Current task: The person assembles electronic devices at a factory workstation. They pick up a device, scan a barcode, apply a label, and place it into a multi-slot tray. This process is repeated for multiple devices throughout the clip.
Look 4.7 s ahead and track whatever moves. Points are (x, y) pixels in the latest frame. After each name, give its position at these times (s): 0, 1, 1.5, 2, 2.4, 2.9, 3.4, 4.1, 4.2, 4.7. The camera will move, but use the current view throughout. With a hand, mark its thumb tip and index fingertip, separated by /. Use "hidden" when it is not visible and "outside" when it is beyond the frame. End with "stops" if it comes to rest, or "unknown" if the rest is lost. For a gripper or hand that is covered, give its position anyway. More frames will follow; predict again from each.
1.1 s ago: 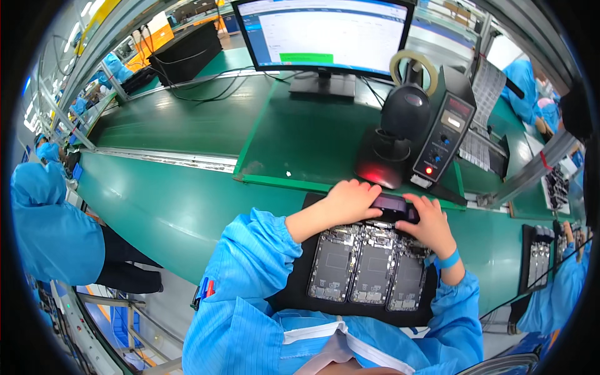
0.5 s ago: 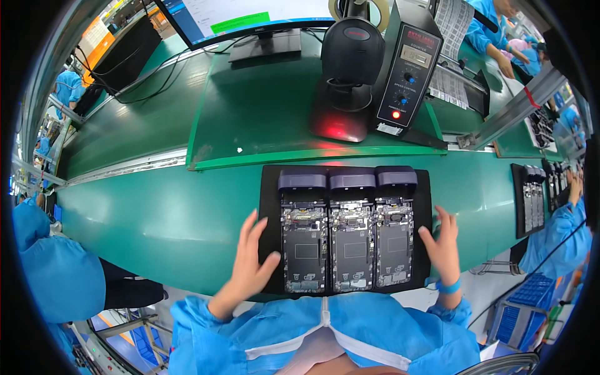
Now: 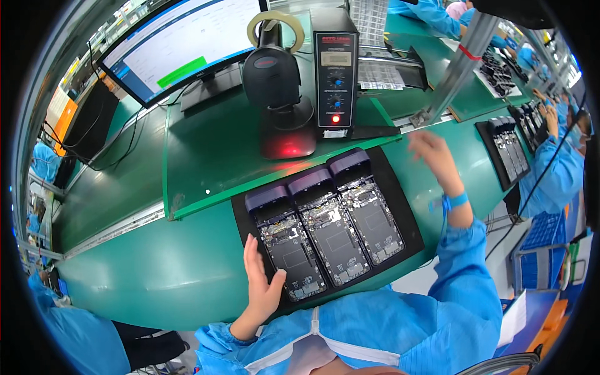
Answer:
dark purple handheld terminal housing: (285, 244) (222, 152) (222, 216) (267, 230) (267, 237) (263, 258) stops
dark purple handheld terminal housing: (329, 228) (329, 228) (329, 228) (329, 228) (329, 228) (329, 228) (330, 229) (224, 148) (223, 160) (316, 204)
small white barcode label: hidden (347, 120) (305, 192) (289, 237) (284, 236) (242, 193) stops
small white barcode label: hidden hidden hidden hidden hidden hidden (357, 104) (360, 123) (351, 120) (339, 219)
left hand: (283, 271)/(254, 240) (229, 151)/(233, 143) (256, 217)/(242, 196) (287, 238)/(268, 208) (284, 242)/(268, 222) (278, 252)/(242, 223) (341, 244)/(334, 222) (235, 149)/(236, 141) (237, 162)/(234, 152) (317, 228)/(316, 213)
right hand: (412, 143)/(409, 136) (347, 93)/(349, 114) (295, 214)/(307, 186) (281, 266)/(286, 231) (292, 208)/(308, 183) (389, 86)/(386, 95) (368, 89)/(363, 101) (366, 99)/(363, 110) (345, 111)/(347, 111) (328, 236)/(335, 212)

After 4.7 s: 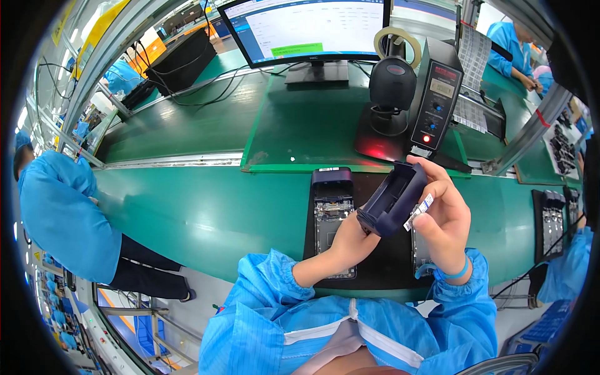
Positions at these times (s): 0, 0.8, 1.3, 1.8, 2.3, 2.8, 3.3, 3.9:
dark purple handheld terminal housing: (391, 201) (394, 212) (389, 220) (383, 225) stops
dark purple handheld terminal housing: (421, 246) (421, 246) (421, 246) (426, 220) (375, 220) (307, 227) (320, 149) (319, 141)
small white barcode label: (418, 212) (441, 228) (415, 203) (383, 167) (378, 171) (378, 171) hidden hidden
small white barcode label: hidden hidden hidden hidden hidden hidden (407, 129) (461, 165)
left hand: (381, 223)/(386, 210) (384, 240)/(387, 225) (392, 249)/(390, 227) (378, 235)/(367, 201) (391, 247)/(396, 230) (316, 245)/(321, 228) (333, 153)/(343, 146) (348, 164)/(345, 148)
right hand: (411, 218)/(422, 201) (445, 230)/(458, 179) (382, 254)/(390, 204) (413, 255)/(429, 223) (407, 254)/(414, 225) (485, 125)/(479, 131) (420, 123)/(413, 128) (458, 180)/(454, 153)

